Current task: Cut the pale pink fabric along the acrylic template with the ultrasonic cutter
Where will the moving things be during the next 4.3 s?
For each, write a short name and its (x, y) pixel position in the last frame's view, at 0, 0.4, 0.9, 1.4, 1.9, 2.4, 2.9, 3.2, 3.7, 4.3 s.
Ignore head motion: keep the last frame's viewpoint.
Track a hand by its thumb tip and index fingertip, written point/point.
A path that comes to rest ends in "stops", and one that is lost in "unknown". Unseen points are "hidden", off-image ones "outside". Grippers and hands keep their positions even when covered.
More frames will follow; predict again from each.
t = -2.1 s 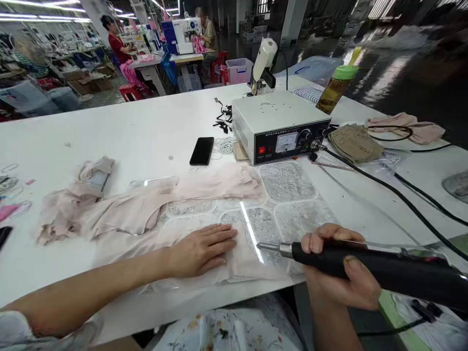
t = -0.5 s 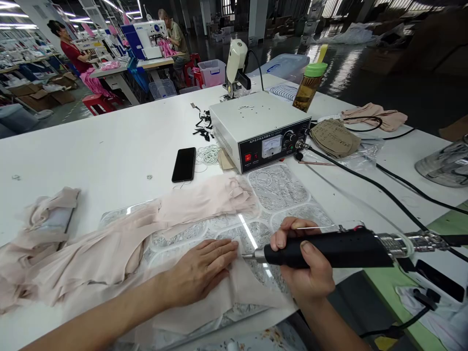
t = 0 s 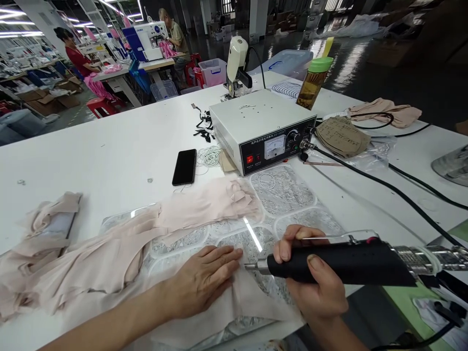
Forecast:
black handheld ultrasonic cutter: (336, 264) (338, 263) (342, 267) (349, 270) (337, 266) (332, 262) (324, 251) (332, 253) (353, 263) (356, 263)
pale pink fabric piece: (174, 289) (173, 290) (171, 290) (170, 294) (168, 296) (167, 297) (166, 293) (167, 293) (175, 293) (177, 290)
left hand: (231, 278)/(240, 265) (230, 279)/(239, 267) (228, 279)/(240, 266) (231, 280)/(238, 268) (232, 280)/(239, 268) (232, 281)/(239, 268) (231, 281)/(238, 270) (232, 280)/(239, 268) (237, 287)/(245, 261) (239, 289)/(246, 261)
right hand: (312, 253)/(301, 241) (314, 255)/(303, 242) (314, 254)/(303, 243) (319, 255)/(314, 241) (305, 252)/(304, 241) (302, 249)/(301, 241) (297, 241)/(296, 235) (305, 240)/(303, 232) (327, 252)/(317, 243) (327, 257)/(317, 247)

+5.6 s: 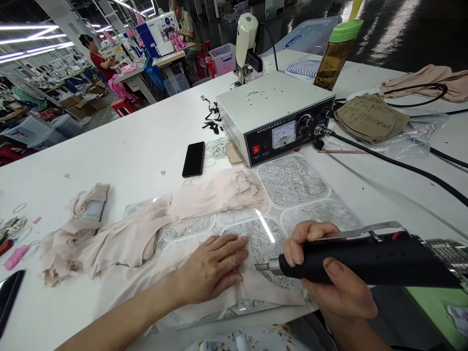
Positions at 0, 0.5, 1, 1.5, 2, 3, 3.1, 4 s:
black handheld ultrasonic cutter: (358, 260) (367, 262) (353, 265) (347, 262) (357, 263) (383, 279) (386, 283) hidden
left hand: (242, 277)/(248, 255) (242, 284)/(249, 257) (242, 288)/(250, 257) (243, 288)/(251, 256) (243, 289)/(251, 257) (244, 297)/(251, 259) (246, 299)/(253, 261) (255, 312)/(256, 272)
right hand: (331, 258)/(317, 244) (342, 256)/(329, 241) (317, 251)/(313, 238) (309, 246)/(309, 237) (327, 250)/(319, 239) (355, 270)/(340, 255) (356, 275)/(342, 259) unknown

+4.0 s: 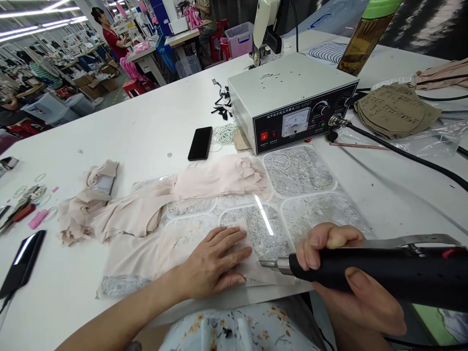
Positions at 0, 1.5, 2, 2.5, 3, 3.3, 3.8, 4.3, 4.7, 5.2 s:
black handheld ultrasonic cutter: hidden (366, 269) (357, 261) (354, 258) (386, 269) (381, 274) (364, 273) (353, 270) (356, 267) (354, 265)
left hand: (245, 284)/(250, 251) (246, 286)/(253, 254) (246, 287)/(254, 255) (247, 289)/(254, 255) (236, 276)/(247, 245) (223, 265)/(234, 247) (214, 257)/(228, 252) (231, 281)/(241, 265) (240, 291)/(248, 268) (242, 293)/(248, 267)

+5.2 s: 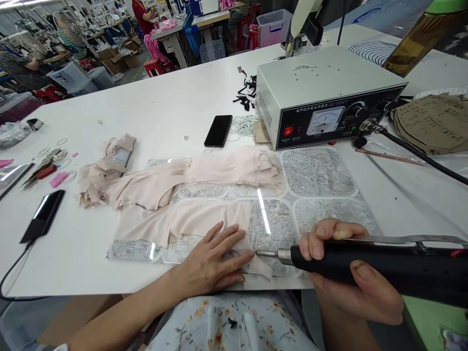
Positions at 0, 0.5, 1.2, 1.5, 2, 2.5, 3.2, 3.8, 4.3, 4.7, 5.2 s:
black handheld ultrasonic cutter: (377, 265) (377, 264) (372, 262) (371, 261) (369, 261) (366, 262) (373, 260) (384, 257) (381, 258) (378, 258) (363, 259)
left hand: (243, 277)/(252, 254) (243, 280)/(251, 256) (243, 285)/(253, 257) (242, 288)/(253, 257) (246, 290)/(256, 259) (242, 253)/(242, 243) (255, 258)/(246, 246) stops
right hand: (358, 262)/(340, 241) (355, 261)/(338, 239) (352, 257)/(336, 238) (351, 258)/(336, 237) (353, 257)/(337, 238) (353, 258)/(337, 239) (352, 251)/(339, 239) (362, 253)/(343, 236) (359, 251)/(342, 237) (360, 254)/(343, 238) (354, 253)/(342, 242)

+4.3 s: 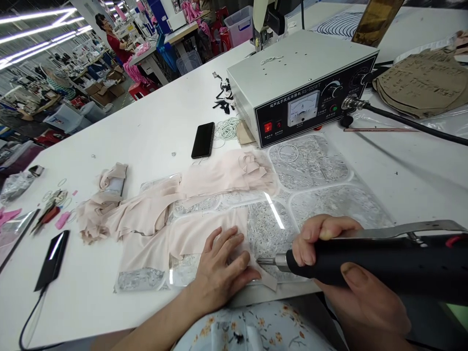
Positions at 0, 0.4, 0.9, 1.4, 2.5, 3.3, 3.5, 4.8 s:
black handheld ultrasonic cutter: (374, 262) (371, 263) (354, 267) (346, 265) (335, 257) (328, 251) stops
right hand: (350, 257)/(331, 242) (351, 260)/(333, 242) (343, 262)/(330, 248) (332, 257)/(322, 245) (318, 252)/(311, 243) (294, 242)/(297, 226) (295, 242)/(300, 228) (313, 246)/(309, 233)

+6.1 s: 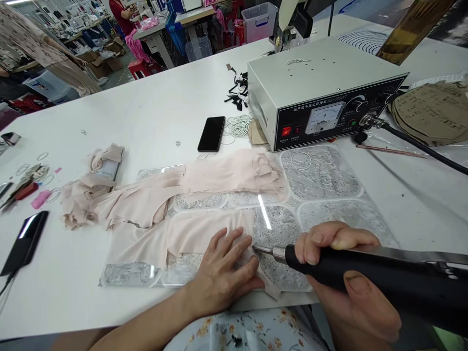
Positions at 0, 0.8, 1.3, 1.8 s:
black handheld ultrasonic cutter: (374, 278) (413, 289) (403, 295) (401, 293)
right hand: (353, 269)/(344, 253) (384, 277)/(370, 262) (362, 278)/(350, 264) (361, 278)/(350, 265)

